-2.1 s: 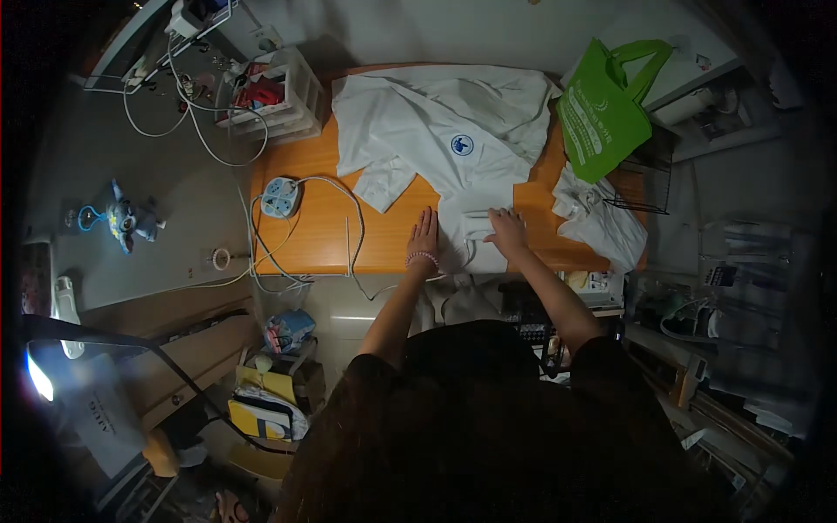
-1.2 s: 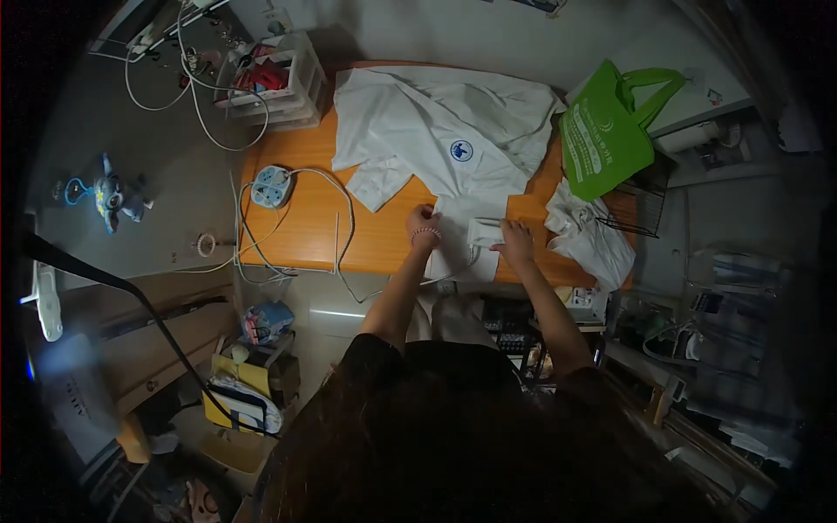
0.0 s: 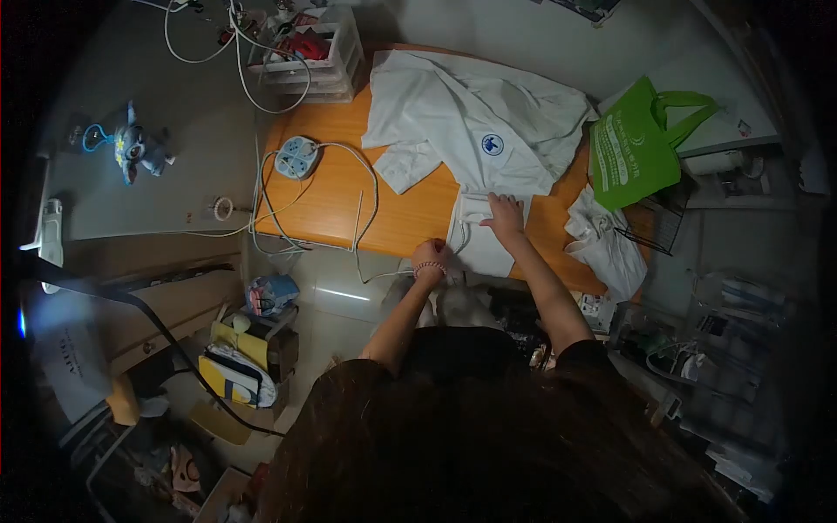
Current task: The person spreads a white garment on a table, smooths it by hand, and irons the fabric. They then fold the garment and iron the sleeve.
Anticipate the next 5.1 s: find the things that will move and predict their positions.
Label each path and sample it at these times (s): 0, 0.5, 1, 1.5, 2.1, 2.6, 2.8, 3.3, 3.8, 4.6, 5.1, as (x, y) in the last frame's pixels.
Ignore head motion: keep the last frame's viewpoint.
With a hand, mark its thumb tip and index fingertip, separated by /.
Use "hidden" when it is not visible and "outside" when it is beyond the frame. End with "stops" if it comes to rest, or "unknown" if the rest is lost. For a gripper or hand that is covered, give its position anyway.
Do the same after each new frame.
small white corded iron: (487, 209) (492, 206) (487, 231) (489, 250) (495, 243) (507, 209) (495, 251) (505, 212) (500, 231) (497, 236) (494, 243)
right hand: (482, 224)/(491, 202) (484, 221)/(496, 198) (482, 243)/(492, 220) (485, 258)/(494, 236) (491, 253)/(501, 228) (499, 221)/(512, 201) (493, 257)/(503, 237) (498, 224)/(511, 204) (497, 241)/(505, 223) (492, 246)/(502, 227) (490, 251)/(500, 234)

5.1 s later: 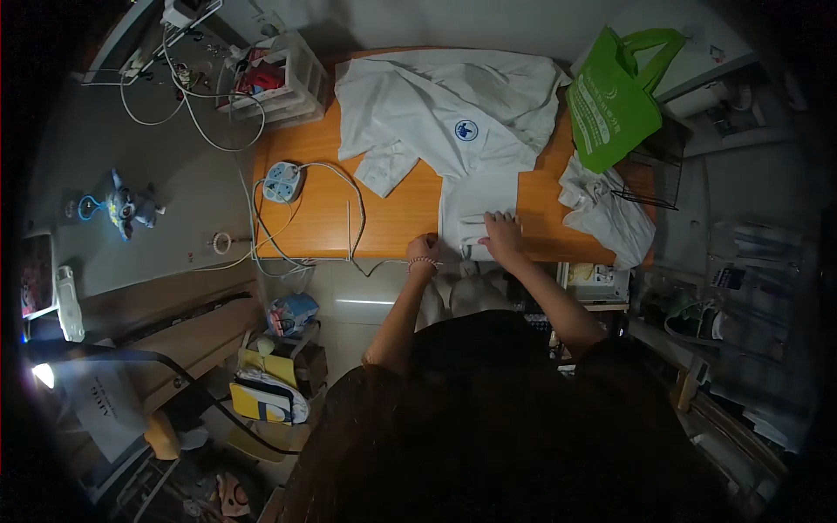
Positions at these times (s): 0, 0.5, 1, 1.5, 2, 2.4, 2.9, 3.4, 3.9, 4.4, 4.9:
small white corded iron: (484, 229) (485, 188) (513, 288) (516, 301) (514, 282) (491, 199) (475, 172) (474, 216) (471, 228) (474, 226) (471, 185)
left hand: (440, 242)/(434, 243) (440, 241)/(434, 242) (491, 221)/(490, 191) (495, 216)/(502, 189) (497, 172)/(507, 153) (492, 151)/(506, 137) (486, 158)/(505, 139) (491, 162)/(505, 136) (433, 201)/(437, 183) (478, 287)/(486, 263) (484, 283)/(481, 251)
right hand: (481, 237)/(488, 218) (481, 198)/(489, 180) (512, 296)/(524, 287) (512, 313)/(527, 305) (510, 291)/(525, 283) (498, 206)/(500, 193) (472, 180)/(478, 160) (469, 228)/(480, 206) (469, 239)/(478, 222) (472, 240)/(477, 216) (470, 197)/(472, 171)

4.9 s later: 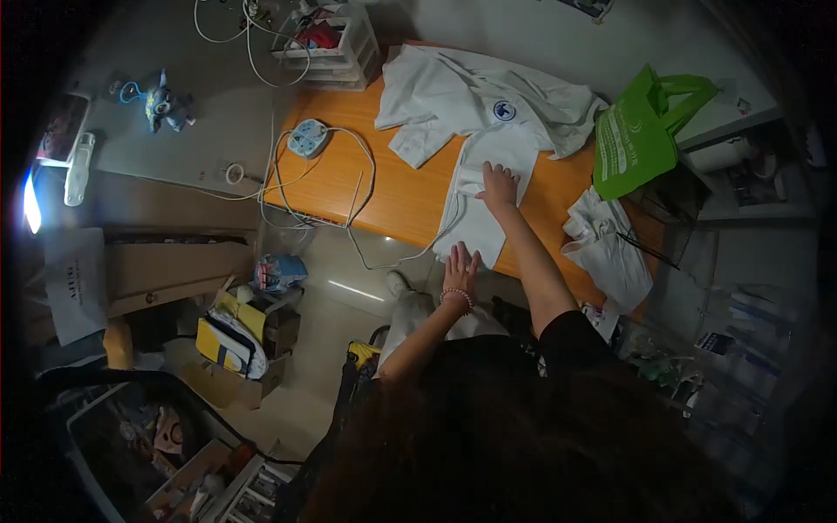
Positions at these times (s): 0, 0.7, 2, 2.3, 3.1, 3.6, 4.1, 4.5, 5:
small white corded iron: (483, 183) (481, 220) (485, 206) (491, 177) (488, 207) (490, 190) (483, 218) (490, 178) (486, 195)
right hand: (479, 194)/(487, 170) (480, 229)/(490, 207) (484, 215)/(491, 194) (489, 187)/(496, 166) (485, 220)/(494, 194) (487, 202)/(496, 176) (480, 228)/(489, 209) (486, 189)/(496, 168) (483, 207)/(494, 183)

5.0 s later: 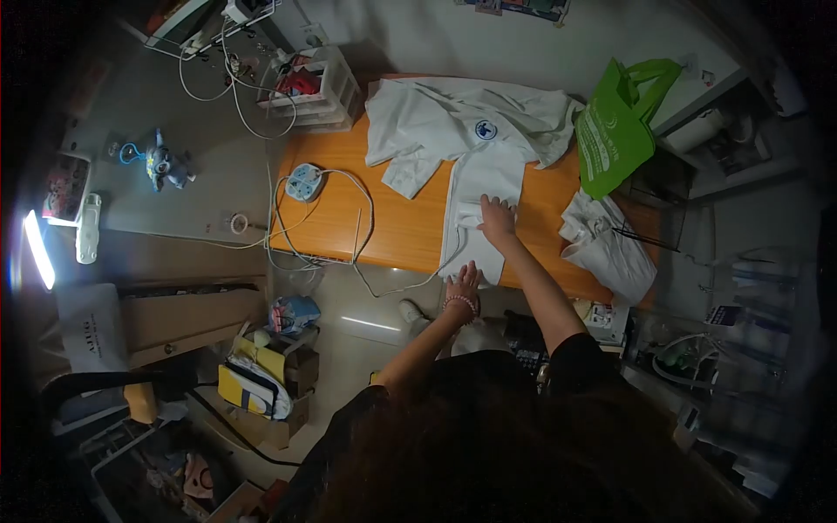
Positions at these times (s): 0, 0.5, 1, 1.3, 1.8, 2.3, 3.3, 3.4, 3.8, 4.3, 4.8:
small white corded iron: (481, 214) (485, 234) stops
left hand: (471, 309)/(479, 269) (472, 305)/(478, 269) (471, 310)/(478, 269) (471, 311)/(478, 269) (472, 298)/(479, 271) (471, 293)/(478, 270) stops
right hand: (480, 226)/(486, 202) (486, 244)/(490, 225) (480, 242)/(493, 226) (483, 243)/(491, 222) (484, 244)/(493, 226) (492, 248)/(493, 241) (488, 254)/(495, 240) stops

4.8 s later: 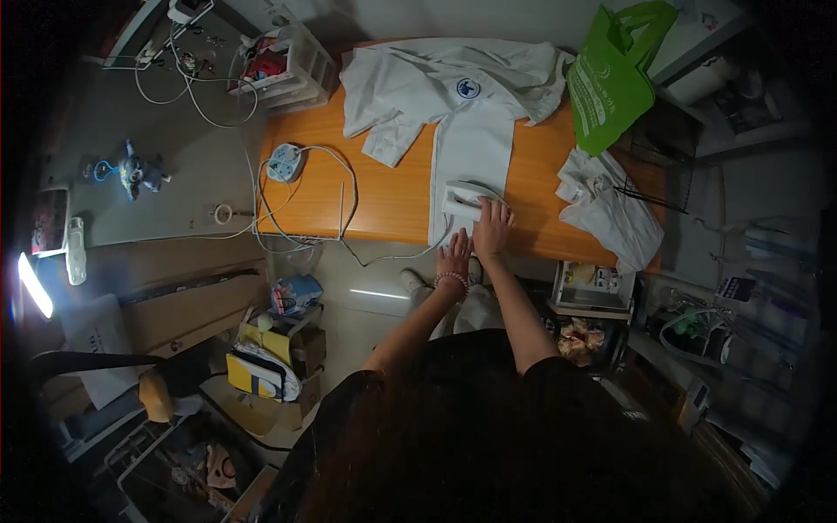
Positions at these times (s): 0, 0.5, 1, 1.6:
small white corded iron: (472, 201) (473, 194) (467, 189) (468, 168)
right hand: (482, 215)/(482, 198) (466, 206)/(485, 193) (462, 201)/(476, 179) (469, 180)/(474, 154)

